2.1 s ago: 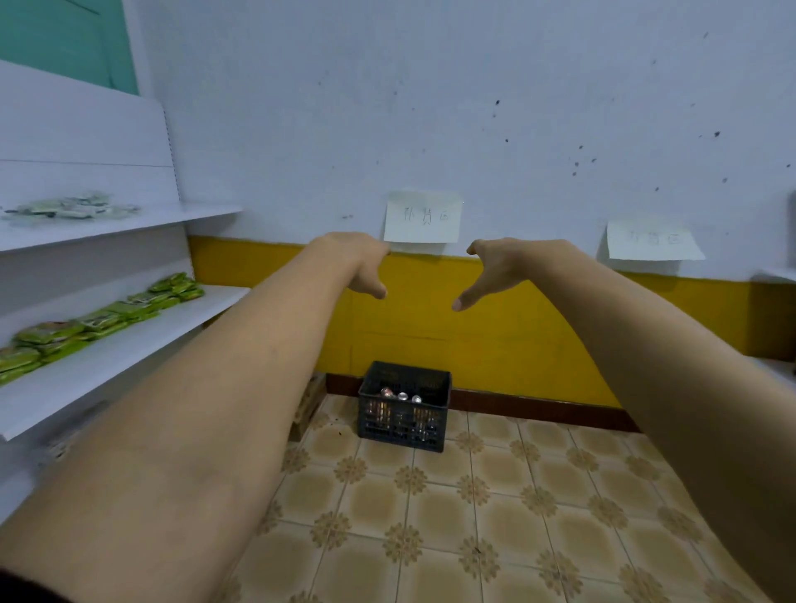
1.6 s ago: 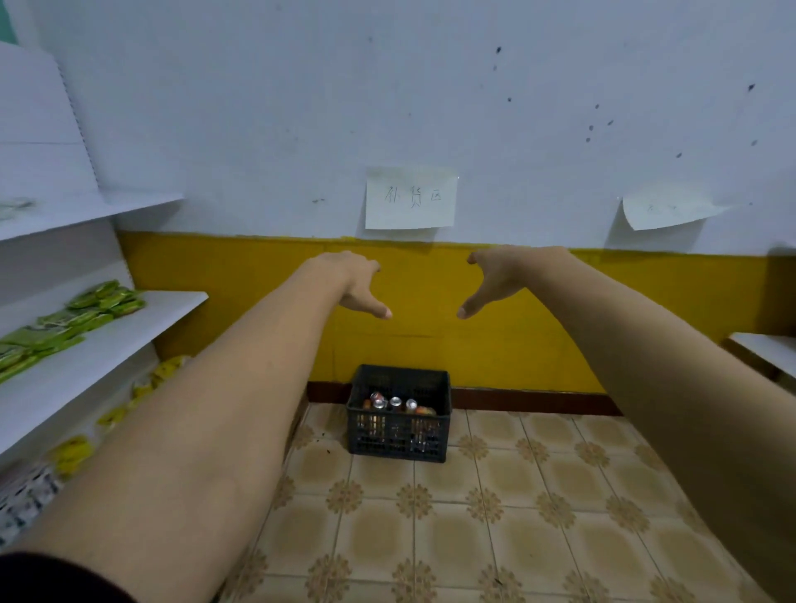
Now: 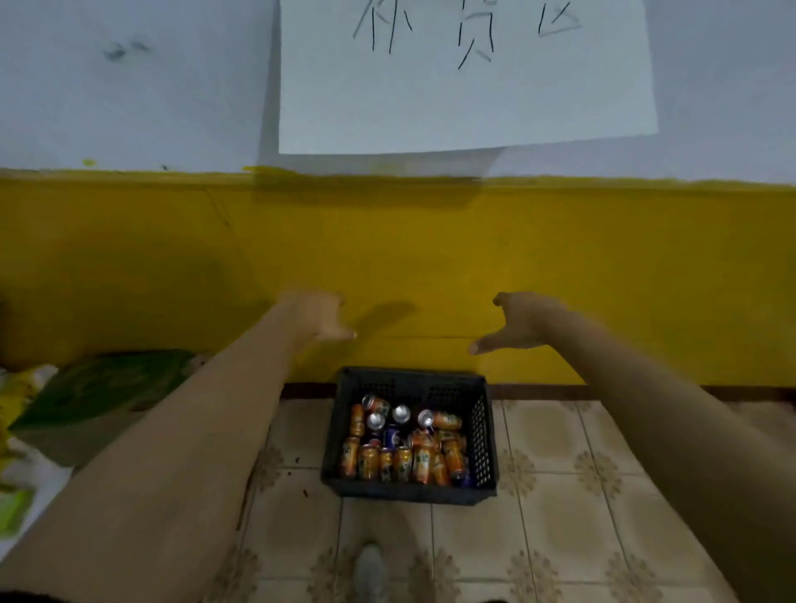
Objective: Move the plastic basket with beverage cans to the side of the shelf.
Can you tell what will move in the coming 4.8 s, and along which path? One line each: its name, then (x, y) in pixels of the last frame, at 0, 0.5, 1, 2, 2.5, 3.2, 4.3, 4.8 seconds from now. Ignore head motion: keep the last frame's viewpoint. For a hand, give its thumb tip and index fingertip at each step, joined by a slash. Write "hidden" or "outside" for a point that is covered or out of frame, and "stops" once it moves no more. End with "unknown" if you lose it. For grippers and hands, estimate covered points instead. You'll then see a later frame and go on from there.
black plastic basket: (409, 435) (409, 435) (413, 434) (420, 433) (451, 463) (598, 490) outside outside
right hand: (465, 346)/(497, 297) (472, 403)/(500, 410) (467, 405)/(476, 426) (486, 404)/(498, 419) (545, 463)/(562, 487) (765, 588)/outside outside outside

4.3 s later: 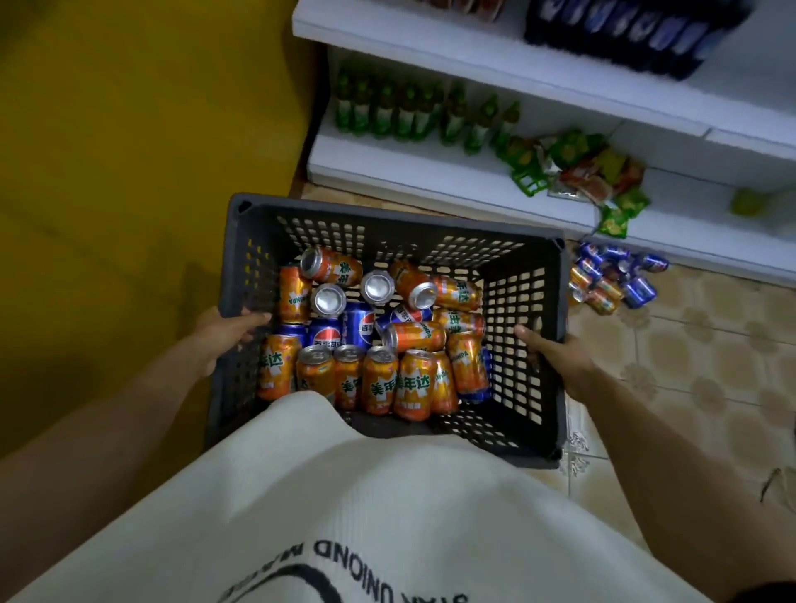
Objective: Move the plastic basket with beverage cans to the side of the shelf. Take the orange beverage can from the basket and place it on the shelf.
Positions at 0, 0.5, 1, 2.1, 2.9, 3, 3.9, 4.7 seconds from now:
black plastic basket: (392, 329) (435, 198) (432, 125) (341, 160) (332, 204) (328, 207) stops
orange Mirinda can: (414, 384) (414, 384) (414, 384) (414, 384) (414, 384) (414, 384) (351, 218) (366, 86)
right hand: (516, 331)/(525, 333) (529, 173)/(535, 186) (483, 91)/(485, 105) (346, 110)/(349, 123) (336, 158)/(339, 163) (333, 162)/(336, 165) (348, 228)/(341, 219) (360, 76)/(365, 86)

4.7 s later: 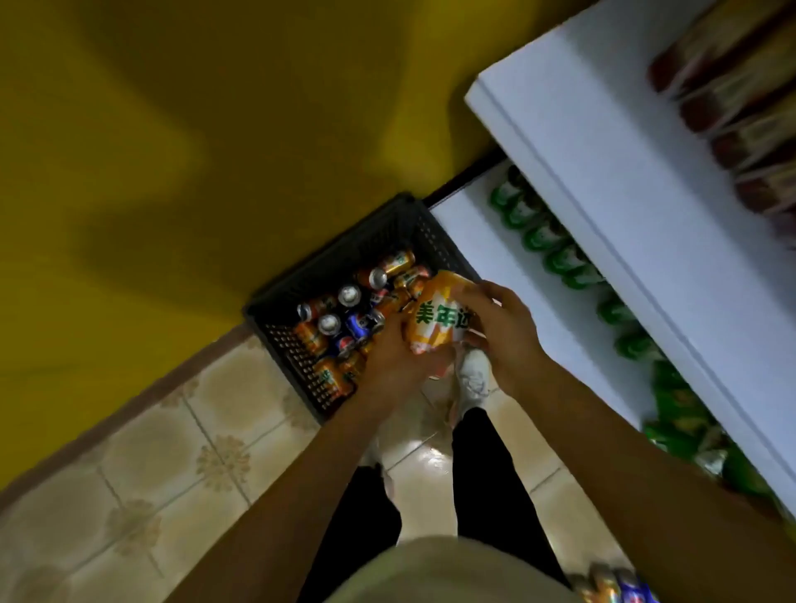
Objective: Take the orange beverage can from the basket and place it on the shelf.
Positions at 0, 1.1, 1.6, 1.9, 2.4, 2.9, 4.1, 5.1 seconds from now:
orange Mirinda can: (405, 364) (405, 364) (405, 364) (405, 364) (405, 364) (405, 364) (405, 364) (410, 344)

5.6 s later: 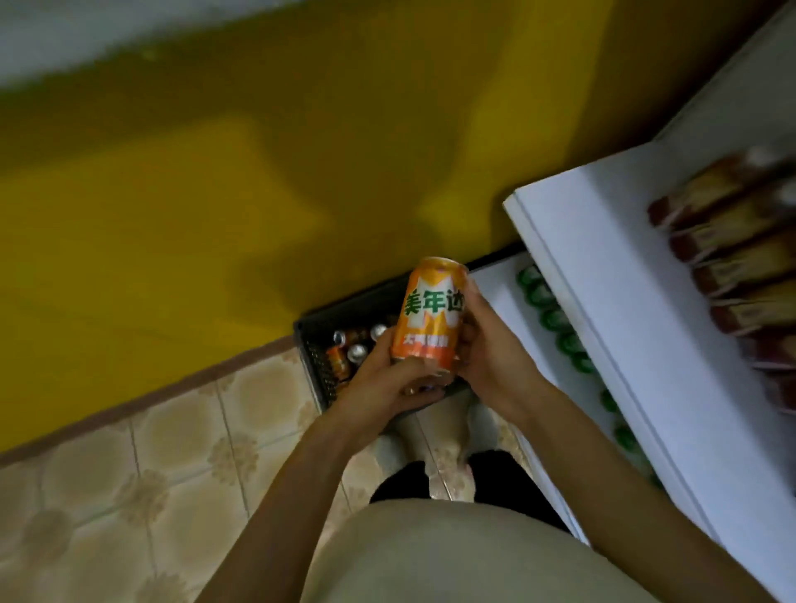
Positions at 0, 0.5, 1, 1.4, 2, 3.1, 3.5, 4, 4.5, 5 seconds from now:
orange Mirinda can: (430, 316) outside hidden hidden outside outside stops
left hand: (444, 362)/(427, 325) outside unknown
right hand: (466, 285)/(427, 296) outside unknown

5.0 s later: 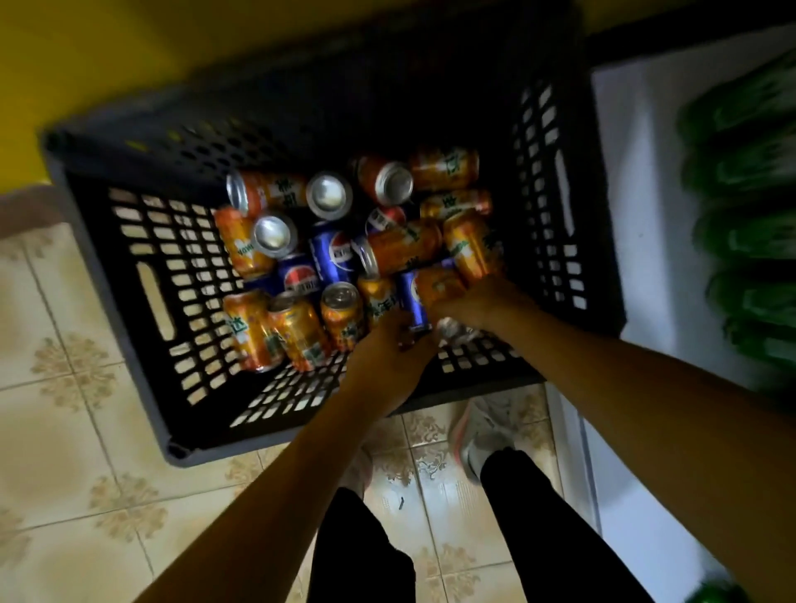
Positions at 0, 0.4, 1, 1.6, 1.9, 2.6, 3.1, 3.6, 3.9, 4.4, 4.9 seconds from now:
orange Mirinda can: (445, 302) (475, 376) hidden hidden hidden hidden hidden hidden hidden hidden hidden
left hand: (436, 328)/(420, 321) (605, 406)/(533, 397) unknown
right hand: (414, 302)/(449, 298) (429, 549)/(561, 384) unknown

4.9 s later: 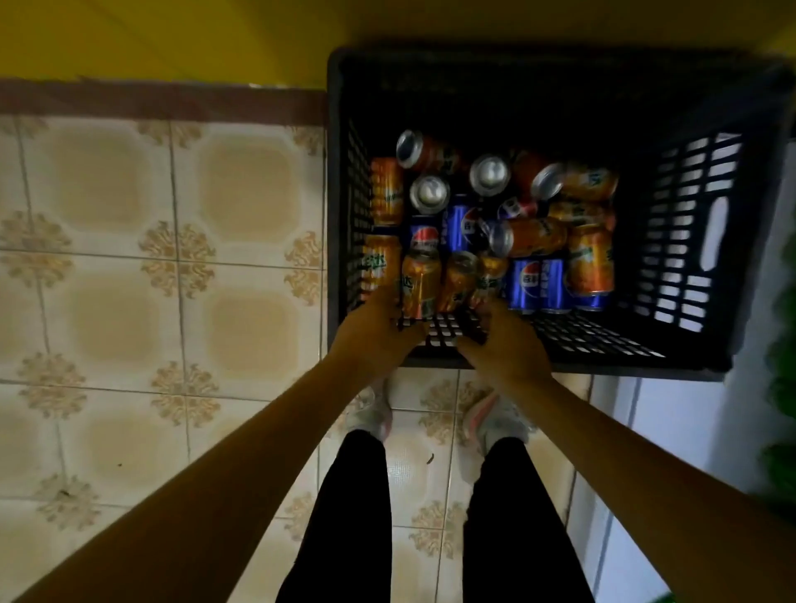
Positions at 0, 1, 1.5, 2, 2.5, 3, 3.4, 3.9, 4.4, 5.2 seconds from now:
orange Mirinda can: (420, 283) (464, 485) hidden hidden hidden hidden hidden hidden hidden hidden
left hand: (425, 324)/(413, 295) outside/(402, 376) unknown

